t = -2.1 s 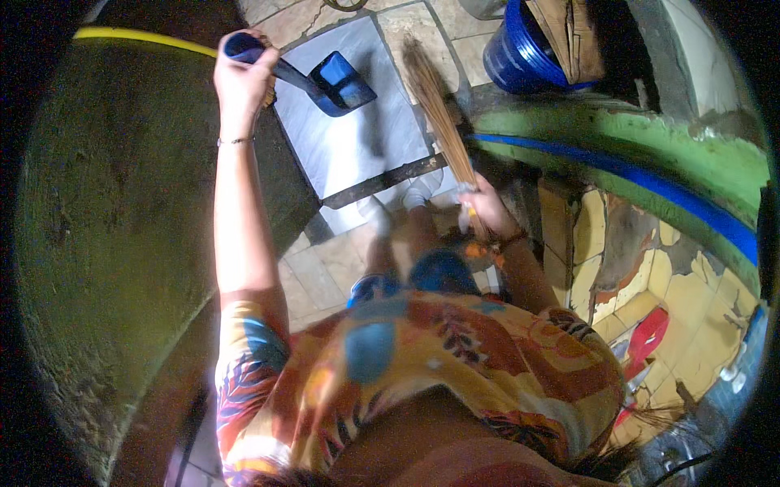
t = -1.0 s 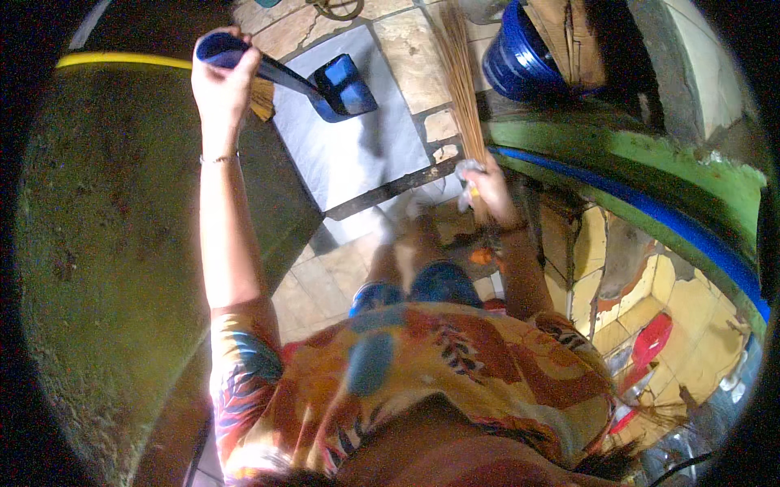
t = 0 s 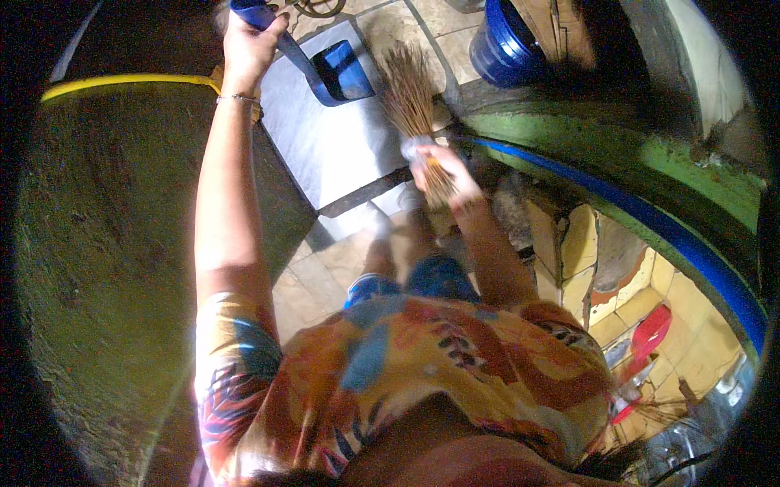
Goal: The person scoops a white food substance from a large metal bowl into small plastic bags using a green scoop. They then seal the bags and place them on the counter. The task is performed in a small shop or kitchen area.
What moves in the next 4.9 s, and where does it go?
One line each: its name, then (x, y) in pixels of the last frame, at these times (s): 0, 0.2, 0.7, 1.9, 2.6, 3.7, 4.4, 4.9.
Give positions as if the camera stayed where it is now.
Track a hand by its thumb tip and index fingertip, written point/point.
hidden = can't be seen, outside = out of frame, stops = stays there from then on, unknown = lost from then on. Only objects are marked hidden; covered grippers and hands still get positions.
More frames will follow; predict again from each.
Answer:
blue long-handled dustpan: (327, 75) (324, 78) (316, 83) (304, 51) (275, 73) (218, 136) (214, 125) (224, 135)
brown stick broom: (417, 116) (410, 111) (421, 111) (395, 98) (434, 56) (289, 43) (327, 12) (332, 53)
left hand: (281, 17)/(266, 7) (273, 27)/(256, 21) (269, 27)/(248, 12) outside (200, 55)/(175, 60) (196, 113)/(167, 117) (190, 106)/(159, 116) (192, 103)/(161, 118)
right hand: (420, 147)/(414, 154) (417, 136)/(411, 147) (437, 162)/(433, 153) (420, 146)/(421, 117) (436, 122)/(448, 100) (329, 79)/(332, 57) (386, 23)/(373, 8) (411, 40)/(383, 26)

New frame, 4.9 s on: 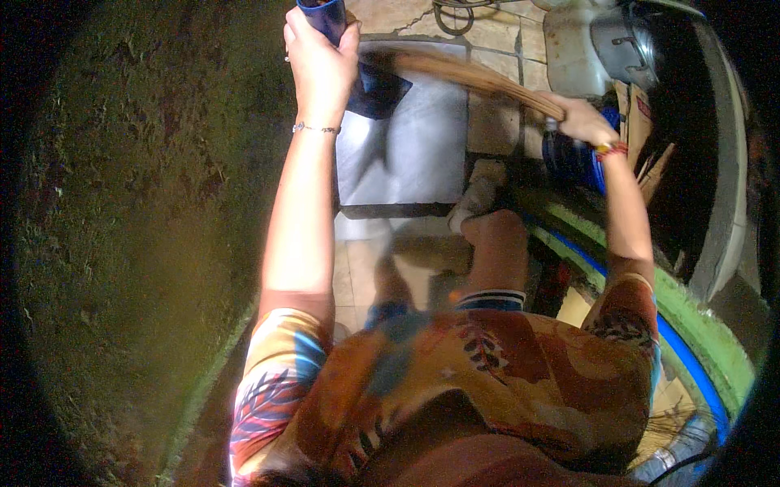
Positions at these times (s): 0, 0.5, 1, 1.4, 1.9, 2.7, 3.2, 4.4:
blue long-handled dustpan: (372, 88) (364, 90) (393, 90) (412, 65) (413, 67) (375, 117) (363, 92) (358, 80)
brown stick broom: (475, 79) (497, 96) (545, 122) (467, 141) (459, 137) (492, 165) (514, 129) outside
left hand: (360, 25)/(313, 9) (355, 28)/(309, 15) (403, 27)/outside outside outside (389, 78)/(356, 44) (355, 35)/(320, 8) (336, 60)/(304, 47)
right hand: (549, 120)/(533, 92) (534, 135)/(537, 119) (553, 192)/(563, 168) (494, 194)/(497, 177) (488, 185)/(489, 167) (461, 236)/(471, 223) (482, 190)/(493, 179) (445, 37)/(448, 26)

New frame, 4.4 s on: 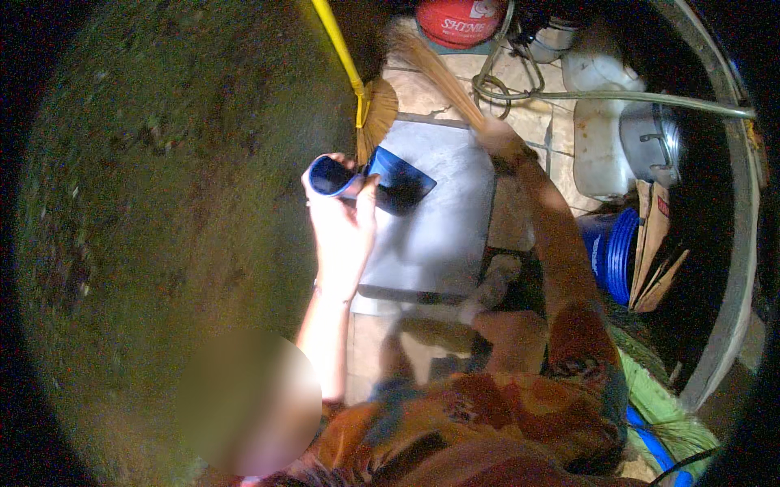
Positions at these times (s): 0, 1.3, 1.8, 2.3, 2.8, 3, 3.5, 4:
blue long-handled dustpan: (390, 180) (381, 257) (373, 272) (373, 272) (373, 272) (373, 272) (355, 336) (317, 435)
brown stick broom: (448, 88) (494, 409) (477, 419) (397, 441) (298, 443) (291, 448) (329, 473) (338, 463)
left hand: (372, 183)/(341, 164) (357, 293)/(306, 260) (389, 420)/(381, 399) (377, 447)/(364, 430) (309, 449)/(301, 442) (299, 450)/(294, 446) (334, 472)/(329, 469) (341, 464)/(339, 463)
right hand: (477, 137)/(480, 123) (490, 439)/(489, 434) (494, 430)/(486, 433) (410, 437)/(403, 448) (350, 387)/(367, 362) (370, 309)/(388, 253) (351, 321)/(344, 318) (307, 420)/(294, 410)

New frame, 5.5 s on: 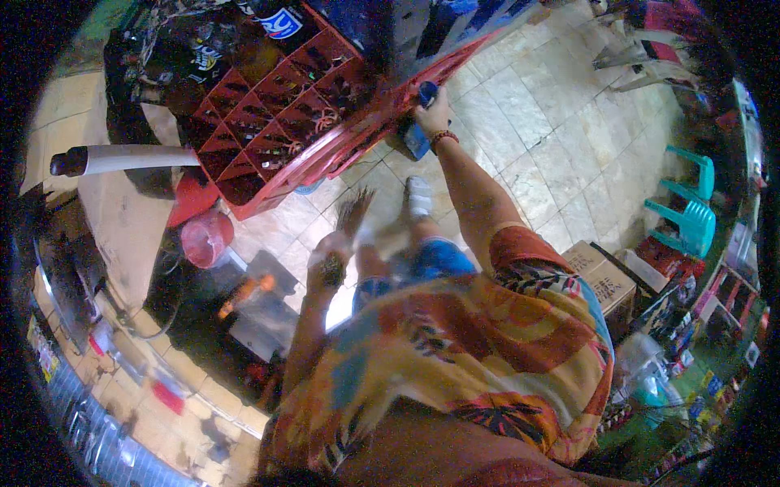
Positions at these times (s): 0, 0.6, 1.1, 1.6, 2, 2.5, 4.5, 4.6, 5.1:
blue long-handled dustpan: (413, 131) (415, 124) (430, 125) stops
brown stick broom: (344, 234) (381, 226) (401, 177) hidden hidden hidden hidden hidden hidden
left hand: (349, 252)/(343, 246) (387, 242)/(382, 226) (423, 179)/(418, 175) (508, 198)/(531, 155) (515, 202)/(531, 165) (509, 185)/(513, 157) (519, 228)/(527, 205) (500, 228)/(504, 206) (474, 233)/(487, 198)
right hand: (414, 101)/(429, 87) (419, 108)/(428, 87) (417, 171)/(419, 151) (445, 163)/(441, 144) (429, 164)/(425, 145) (428, 170)/(424, 151) (442, 190)/(439, 164) (433, 179)/(431, 157) (455, 164)/(454, 146)

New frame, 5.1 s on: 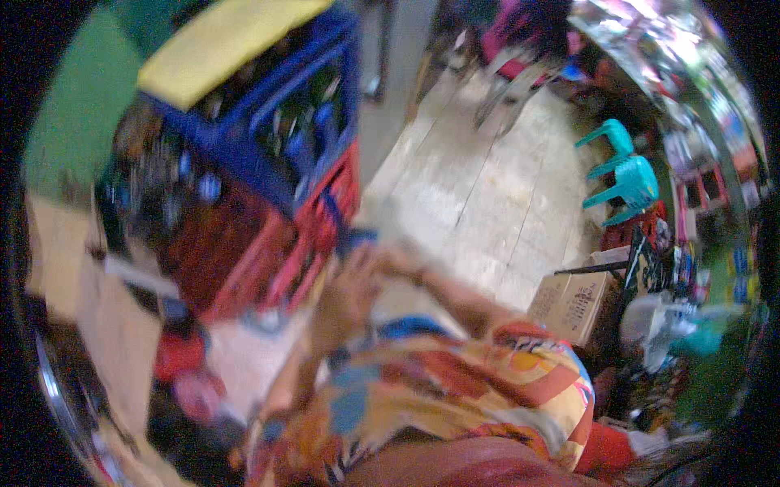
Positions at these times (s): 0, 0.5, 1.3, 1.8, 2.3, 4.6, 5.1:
brown stick broom: hidden (359, 204) (320, 231) (325, 251) (325, 251) hidden hidden
left hand: (374, 289)/(373, 259) (328, 436)/(325, 437) (323, 400)/(324, 400) (228, 350)/(258, 311) unknown
right hand: (367, 256)/(362, 242) (348, 214)/(350, 209) (322, 224)/(331, 220) (389, 201)/(388, 186) unknown

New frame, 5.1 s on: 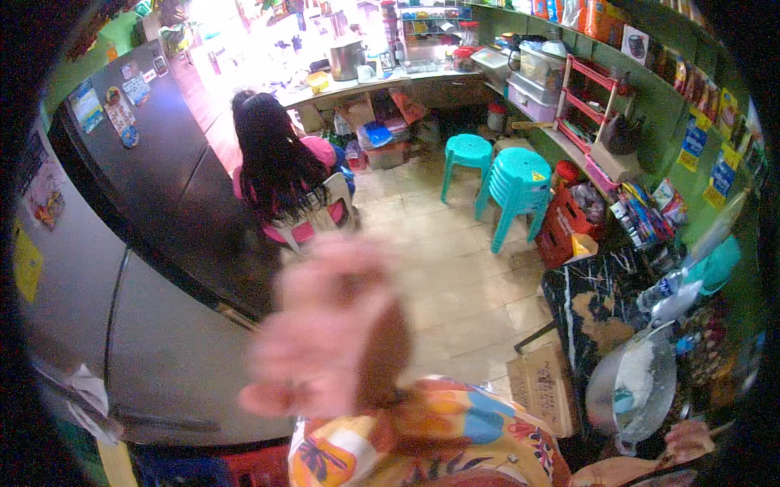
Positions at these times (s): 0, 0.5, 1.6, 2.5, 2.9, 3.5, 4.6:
left hand: (535, 437)/(592, 400) (614, 366)/(648, 366) (567, 343)/(577, 338) (616, 349)/(626, 335) (613, 350)/(624, 334) (613, 355)/(624, 340) (618, 350)/(628, 338)
right hand: (669, 481)/(690, 432) (627, 446)/(627, 428) (662, 320)/(667, 324) (658, 389)/(658, 388) (645, 366)/(646, 370) (649, 400)/(646, 404) (662, 370)/(660, 376)

